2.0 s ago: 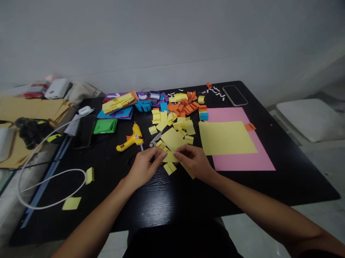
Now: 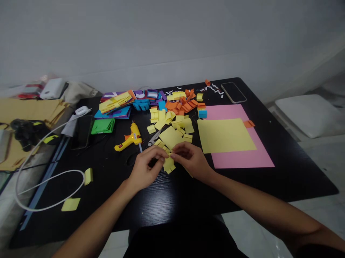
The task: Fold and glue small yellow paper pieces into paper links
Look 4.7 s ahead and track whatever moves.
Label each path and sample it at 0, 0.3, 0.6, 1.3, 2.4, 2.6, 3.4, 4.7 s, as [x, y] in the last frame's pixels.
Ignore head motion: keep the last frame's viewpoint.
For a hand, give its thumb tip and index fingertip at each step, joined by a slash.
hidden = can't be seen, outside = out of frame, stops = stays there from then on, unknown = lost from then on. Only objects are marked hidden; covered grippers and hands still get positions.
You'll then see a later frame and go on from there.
right hand: [170, 156]/[174, 151] [169, 157]/[172, 151] [169, 157]/[170, 155] [169, 157]/[171, 154] [170, 156]/[169, 155] [170, 156]/[169, 154] [171, 154]/[171, 156] [167, 159]/[170, 161]

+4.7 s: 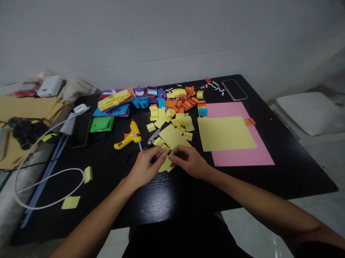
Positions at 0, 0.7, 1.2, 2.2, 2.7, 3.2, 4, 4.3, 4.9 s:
small yellow paper strip: [165, 163] [167, 152] [170, 154] [170, 157] [169, 156] stops
left hand: [167, 154]/[166, 160] [168, 152]/[165, 156] [168, 154]/[168, 154] [168, 156]/[166, 155] [168, 154]/[168, 154] [167, 152]/[166, 153] [171, 155]/[167, 156] [170, 155]/[168, 157] [169, 154]/[168, 152]
right hand: [167, 157]/[170, 159] [167, 160]/[171, 155] [169, 155]/[173, 156] [169, 157]/[169, 153] [169, 155]/[169, 154] [168, 156]/[170, 154] [170, 156]/[172, 149] [169, 156]/[172, 150] [171, 154]/[174, 152]

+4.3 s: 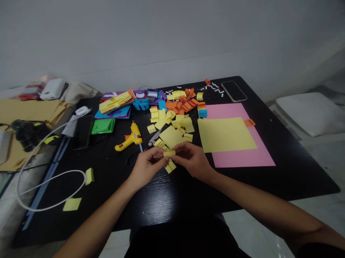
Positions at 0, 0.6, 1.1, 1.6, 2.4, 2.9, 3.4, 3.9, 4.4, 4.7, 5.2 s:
left hand: [170, 157]/[168, 159] [169, 155]/[169, 154] [168, 159]/[169, 158] [169, 156]/[169, 154] [169, 156]/[171, 156] [168, 156]/[169, 157] [167, 156]/[168, 156] [166, 154]/[168, 152] [166, 155]/[168, 151] [168, 154]/[165, 144] [169, 156]/[168, 158]
right hand: [170, 158]/[172, 152] [171, 155]/[174, 154] [171, 157]/[174, 155] [170, 158]/[171, 151] [170, 156]/[172, 156] [169, 156]/[171, 157] [168, 156]/[171, 157] [171, 155]/[171, 146] [169, 154]/[172, 154] [170, 152]/[173, 157] [170, 155]/[174, 159]

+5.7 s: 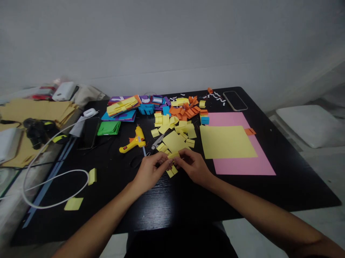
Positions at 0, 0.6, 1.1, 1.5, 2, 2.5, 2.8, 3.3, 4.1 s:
small yellow paper strip: [173, 156] [180, 151] [182, 149] [181, 147] [181, 145] [179, 147] [180, 147] [181, 146] [181, 143]
yellow hot glue gun: [135, 140] [135, 140] [138, 139] [145, 144] [154, 152] [156, 152] [156, 153] [159, 156] [138, 139]
left hand: [173, 160]/[171, 165] [147, 143]/[150, 141] [134, 144]/[133, 138] [153, 145]/[153, 146] [157, 154]/[155, 158] [159, 155]/[153, 162] [160, 155]/[153, 162] [162, 158]/[158, 164] [139, 145]/[133, 140]
right hand: [173, 157]/[175, 160] [177, 152]/[178, 151] [177, 151]/[187, 149] [177, 150]/[182, 150] [178, 149]/[183, 149] [179, 149]/[183, 148] [179, 149]/[183, 148] stops

